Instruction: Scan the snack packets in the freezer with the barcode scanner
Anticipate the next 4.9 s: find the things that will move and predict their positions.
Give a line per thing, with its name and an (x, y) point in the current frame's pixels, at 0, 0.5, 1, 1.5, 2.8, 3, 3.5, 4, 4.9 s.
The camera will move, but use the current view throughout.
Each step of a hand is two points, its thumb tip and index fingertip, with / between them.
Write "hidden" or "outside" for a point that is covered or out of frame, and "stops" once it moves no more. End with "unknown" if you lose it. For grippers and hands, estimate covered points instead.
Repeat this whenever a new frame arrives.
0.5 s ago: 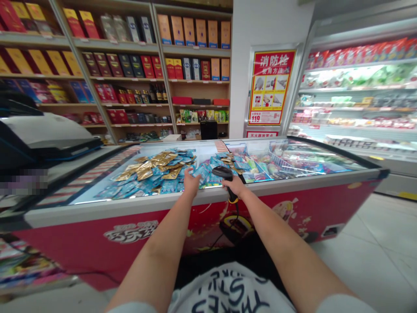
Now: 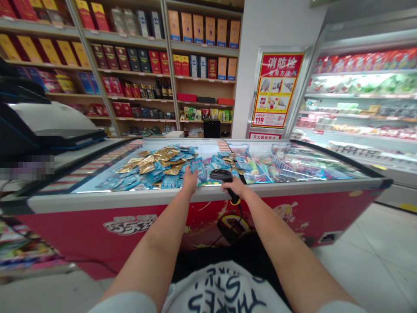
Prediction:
blue snack packet: hidden hidden hidden hidden (205, 171) (199, 166) (207, 170) (207, 171) (192, 169)
left hand: (198, 170)/(194, 164) (198, 168)/(196, 167) (193, 169)/(191, 167) (194, 171)/(197, 169) (203, 175)/(198, 170) (197, 171)/(194, 166) (202, 173)/(202, 169) (203, 174)/(202, 170) (187, 172)/(188, 168)

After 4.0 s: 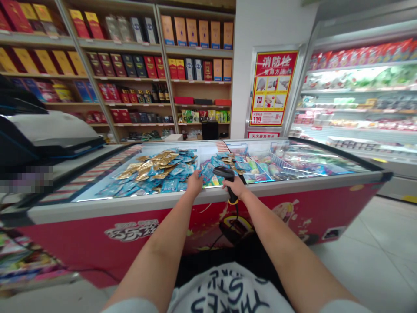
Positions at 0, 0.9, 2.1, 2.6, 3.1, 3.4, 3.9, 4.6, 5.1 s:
blue snack packet: (207, 173) (191, 172) hidden hidden hidden hidden hidden hidden hidden
blue snack packet: hidden hidden (210, 169) (210, 167) (202, 171) (207, 171) (208, 171) (208, 170) (196, 171)
left hand: (203, 176)/(202, 172) (187, 175)/(187, 171) (213, 173)/(211, 176) (211, 169)/(209, 170) (196, 171)/(197, 166) (205, 175)/(203, 167) unknown

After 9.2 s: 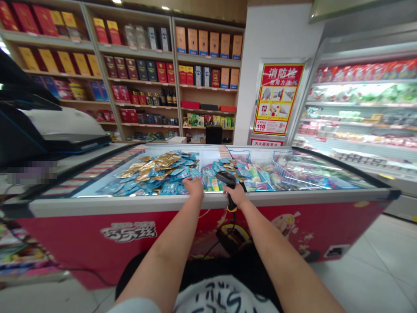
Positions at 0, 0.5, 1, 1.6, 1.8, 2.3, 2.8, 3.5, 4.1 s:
black and yellow barcode scanner: (228, 180) (228, 180) (229, 181) (228, 181) (228, 180) (236, 172) (233, 176) stops
right hand: (223, 187)/(224, 193) (223, 187)/(224, 192) (223, 187)/(224, 192) (223, 188)/(224, 193) (223, 187)/(224, 191) (232, 175)/(231, 178) (228, 181)/(229, 185) (226, 181)/(226, 185) (225, 181)/(225, 184)

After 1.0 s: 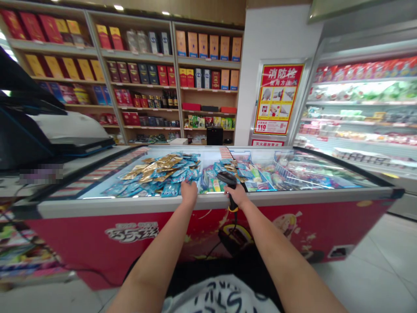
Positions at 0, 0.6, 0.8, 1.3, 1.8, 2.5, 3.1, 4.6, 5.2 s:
black and yellow barcode scanner: (229, 181) (229, 181) (229, 180) (236, 172) (234, 176) (231, 176) (231, 176) (227, 178) (228, 178)
blue snack packet: hidden hidden hidden hidden hidden (215, 173) (215, 170) (199, 171) (185, 172)
left hand: (192, 182)/(188, 178) (193, 181)/(186, 172) (193, 179)/(187, 169) (191, 180)/(185, 171) (192, 180)/(186, 173) (217, 179)/(214, 169) (214, 179)/(210, 173) (196, 175)/(194, 174) (183, 172)/(180, 170)
right hand: (224, 188)/(225, 192) (224, 188)/(225, 193) (224, 188)/(225, 191) (232, 176)/(232, 178) (229, 181)/(230, 185) (227, 181)/(227, 185) (226, 181)/(226, 184) (224, 186)/(225, 189) (224, 186)/(225, 189)

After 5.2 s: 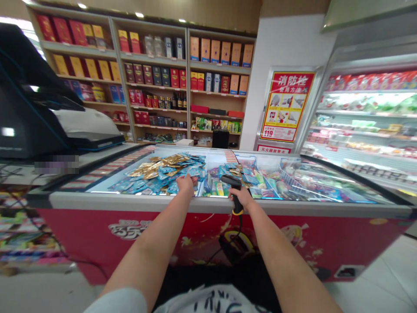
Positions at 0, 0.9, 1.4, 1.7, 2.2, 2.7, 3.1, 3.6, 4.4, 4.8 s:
black and yellow barcode scanner: (233, 183) (246, 177) (249, 180) (249, 179) (247, 181) (239, 183) (240, 183) (240, 183) (239, 184) (247, 182)
blue snack packet: hidden hidden hidden (226, 174) (219, 176) (221, 177) (222, 177) (209, 173) (181, 175) hidden
left hand: (188, 173)/(186, 171) (207, 174)/(206, 173) unknown
right hand: (229, 190)/(229, 193) (241, 182)/(240, 184) (243, 183)/(243, 188) (243, 183)/(243, 188) (242, 186)/(242, 190) (235, 190)/(236, 194) (235, 190)/(236, 194) (235, 190)/(236, 195) (235, 191)/(236, 195) (242, 186)/(242, 190)

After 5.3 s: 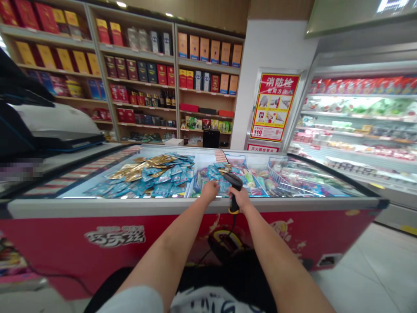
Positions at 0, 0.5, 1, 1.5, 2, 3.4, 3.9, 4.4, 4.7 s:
black and yellow barcode scanner: (233, 182) (228, 186) (228, 186) (228, 186) (228, 186) (239, 177) (234, 177) (222, 177) (220, 179)
blue snack packet: (215, 179) (208, 177) (202, 176) (200, 177) (181, 179) hidden hidden hidden hidden
blue snack packet: hidden hidden hidden hidden hidden hidden (216, 175) (204, 176) hidden
right hand: (229, 188)/(229, 193) (224, 194)/(226, 197) (224, 194)/(226, 199) (224, 194)/(226, 197) (224, 194)/(226, 197) (234, 177)/(234, 182) (230, 178)/(230, 183) (217, 180)/(218, 184) (215, 184)/(215, 186)

